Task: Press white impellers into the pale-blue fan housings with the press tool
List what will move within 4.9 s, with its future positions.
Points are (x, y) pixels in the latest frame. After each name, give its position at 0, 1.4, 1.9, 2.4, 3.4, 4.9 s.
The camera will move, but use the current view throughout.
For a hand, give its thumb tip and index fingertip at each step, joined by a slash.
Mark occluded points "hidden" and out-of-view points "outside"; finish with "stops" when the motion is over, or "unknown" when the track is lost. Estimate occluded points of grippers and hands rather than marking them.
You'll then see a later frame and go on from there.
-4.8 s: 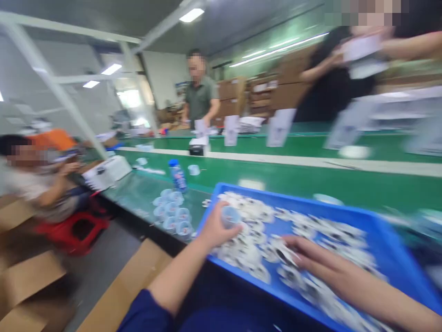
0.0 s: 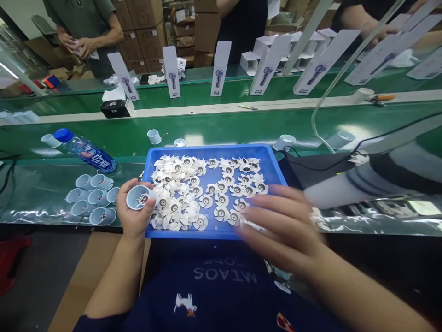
white cylindrical tool with green cap: (387, 173) (387, 173) (387, 173) (364, 172) hidden (358, 181)
pale-blue fan housing: (139, 198) (176, 216) (133, 135) (178, 136) (164, 143) (164, 143)
pale-blue fan housing: (154, 136) (154, 136) (154, 136) (154, 136) (238, 238) (154, 187)
white impeller: hidden (184, 212) (134, 134) hidden hidden hidden
left hand: (155, 196)/(135, 181) (181, 215)/(180, 196) (141, 137)/(130, 123) (184, 120)/(178, 123) (257, 254)/(242, 220) (165, 192)/(140, 168)
right hand: (228, 210)/(222, 207) (178, 215)/(173, 211) (311, 212)/(299, 205) (341, 183)/(366, 162) (343, 190)/(268, 139) (210, 214)/(204, 212)

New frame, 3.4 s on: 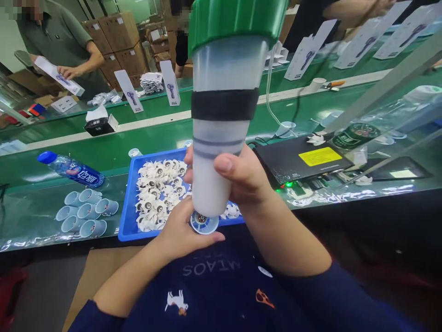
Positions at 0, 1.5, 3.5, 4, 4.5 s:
white cylindrical tool with green cap: (222, 106) (272, 156) (272, 156) (303, 148) (345, 138)
pale-blue fan housing: (204, 220) (131, 191) hidden (151, 150) (151, 150)
pale-blue fan housing: (106, 207) (106, 207) hidden (100, 209) (171, 208)
white impeller: hidden (188, 199) hidden (133, 152) hidden
left hand: (223, 233)/(211, 207) (149, 195)/(123, 176) unknown
right hand: (210, 158)/(201, 134) (190, 208)/(186, 208) unknown

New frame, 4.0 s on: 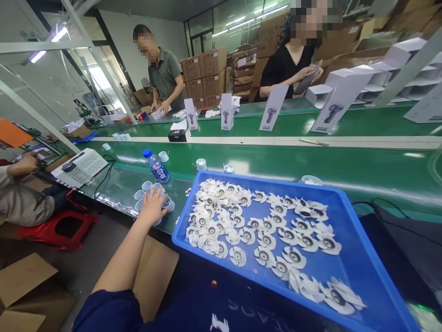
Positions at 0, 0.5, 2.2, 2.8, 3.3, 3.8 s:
pale-blue fan housing: (166, 203) (243, 246) (205, 210) (197, 208) (219, 236) (227, 243)
white impeller: hidden hidden hidden (232, 219) (251, 237) (241, 251)
left hand: (165, 210)/(167, 198) (239, 254)/(252, 231) (216, 216)/(207, 200) (210, 213)/(198, 195) (232, 256)/(231, 223) (243, 267)/(243, 232)

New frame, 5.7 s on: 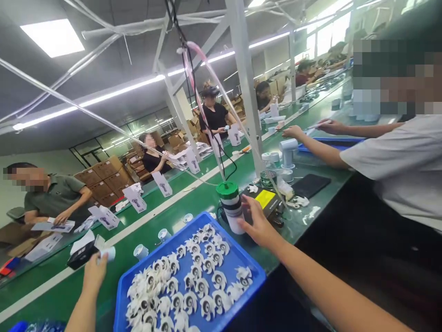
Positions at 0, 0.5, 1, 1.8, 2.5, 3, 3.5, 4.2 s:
white cylindrical tool with green cap: (231, 207) (239, 205) (162, 251) (244, 209) (232, 221) stops
pale-blue fan housing: hidden outside outside (132, 329) (140, 331) outside outside (151, 292)
white impeller: hidden hidden hidden hidden (225, 316) (197, 296) outside (157, 287)
right hand: (237, 219)/(241, 198) (234, 218)/(234, 207) (176, 278)/(168, 271) (242, 218)/(246, 212) (231, 315)/(223, 315) (199, 302)/(197, 294) outside/(177, 328) (204, 306)/(204, 306)

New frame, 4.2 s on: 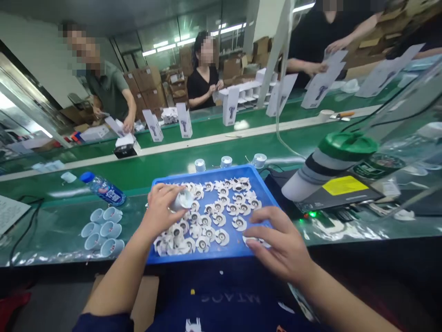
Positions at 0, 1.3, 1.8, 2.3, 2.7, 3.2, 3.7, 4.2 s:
white cylindrical tool with green cap: (325, 166) hidden hidden (292, 176) (276, 179) (349, 171) (348, 177) (348, 177)
pale-blue fan housing: (182, 200) (172, 176) stops
pale-blue fan housing: (111, 248) (113, 246) (124, 241) (190, 259) (223, 275) (183, 232) (166, 231) (150, 231)
white impeller: hidden hidden hidden hidden hidden hidden (216, 235) (190, 231)
left hand: (185, 206)/(184, 186) (119, 237)/(104, 233) (136, 237)/(122, 231) (208, 273)/(194, 229) (233, 273)/(227, 256) (195, 240)/(186, 213) unknown

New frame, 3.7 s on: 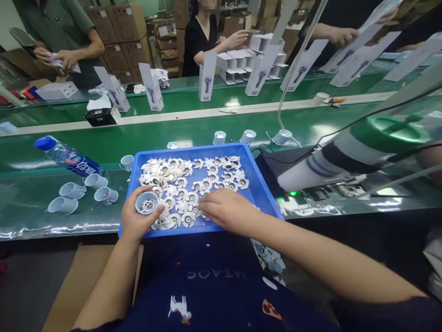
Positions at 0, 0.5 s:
pale-blue fan housing: (156, 205) (144, 203)
white impeller: (203, 211) (176, 207)
right hand: (203, 211)/(201, 206) (181, 209)/(177, 207)

